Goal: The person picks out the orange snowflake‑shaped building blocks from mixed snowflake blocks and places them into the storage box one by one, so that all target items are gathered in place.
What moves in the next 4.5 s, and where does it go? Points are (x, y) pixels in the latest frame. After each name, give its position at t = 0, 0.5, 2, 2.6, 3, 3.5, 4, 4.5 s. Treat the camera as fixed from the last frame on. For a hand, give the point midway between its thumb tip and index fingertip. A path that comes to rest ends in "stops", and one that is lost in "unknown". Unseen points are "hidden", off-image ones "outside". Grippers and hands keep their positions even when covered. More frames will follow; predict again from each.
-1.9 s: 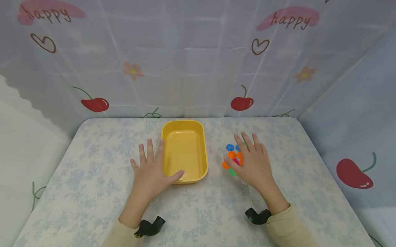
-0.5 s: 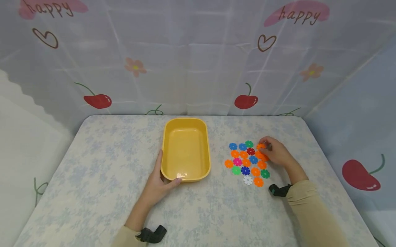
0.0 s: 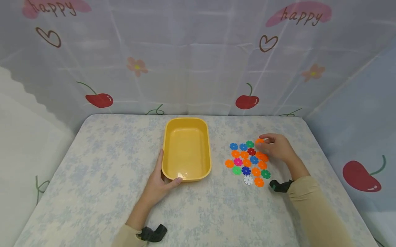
orange snowflake block: (260, 141) (231, 128) (179, 133) stops
right hand: (259, 142) (232, 129) (180, 133) (180, 132) (193, 120) (230, 138) (238, 156) (236, 154)

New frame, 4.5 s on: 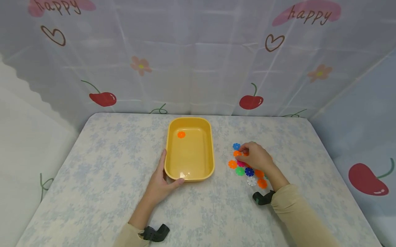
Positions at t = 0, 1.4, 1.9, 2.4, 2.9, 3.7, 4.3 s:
orange snowflake block: (237, 154) (234, 154) (223, 138) (192, 137) (181, 141) (177, 144) (178, 144)
right hand: (239, 155) (233, 154) (223, 138) (193, 137) (180, 143) (180, 148) (195, 133)

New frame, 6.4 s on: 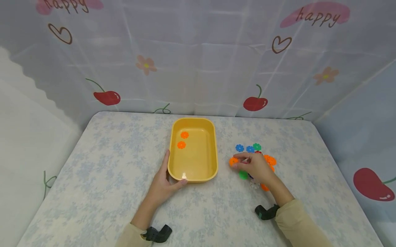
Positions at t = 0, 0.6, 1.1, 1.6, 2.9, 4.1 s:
orange snowflake block: (233, 162) (209, 135) (191, 138) (189, 140) (188, 142) (188, 142)
right hand: (233, 162) (210, 136) (193, 138) (190, 141) (228, 135) (273, 159)

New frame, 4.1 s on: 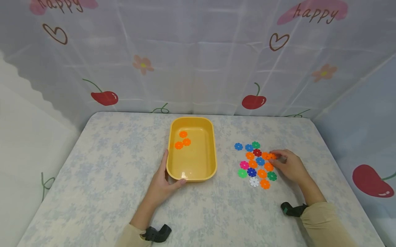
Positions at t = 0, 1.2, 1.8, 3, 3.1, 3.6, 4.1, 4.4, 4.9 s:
orange snowflake block: (272, 156) (240, 142) (196, 145) (183, 154) stops
right hand: (272, 157) (238, 142) (196, 146) (184, 157) (184, 157) (183, 155) (210, 149) (248, 154) (268, 157)

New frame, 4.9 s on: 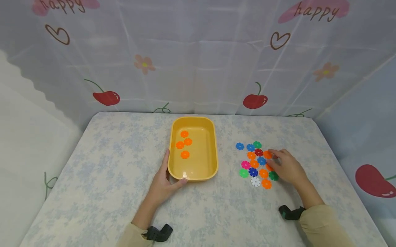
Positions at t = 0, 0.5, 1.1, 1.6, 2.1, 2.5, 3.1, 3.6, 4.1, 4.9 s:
orange snowflake block: (267, 154) (269, 156) (267, 152) (230, 142) (198, 146) (183, 156) (178, 163) stops
right hand: (269, 156) (269, 157) (267, 152) (232, 142) (200, 146) (185, 156) (179, 164) (181, 165) (185, 156) (255, 154)

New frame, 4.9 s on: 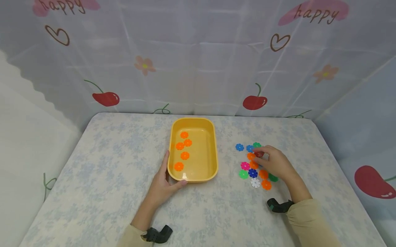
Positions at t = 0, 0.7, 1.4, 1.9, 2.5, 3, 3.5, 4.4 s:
orange snowflake block: (251, 156) (251, 156) (247, 157) (247, 157) (248, 157) (249, 156) (247, 156) (200, 153)
right hand: (254, 155) (255, 157) (251, 158) (248, 158) (248, 157) (249, 156) (246, 155) (200, 154)

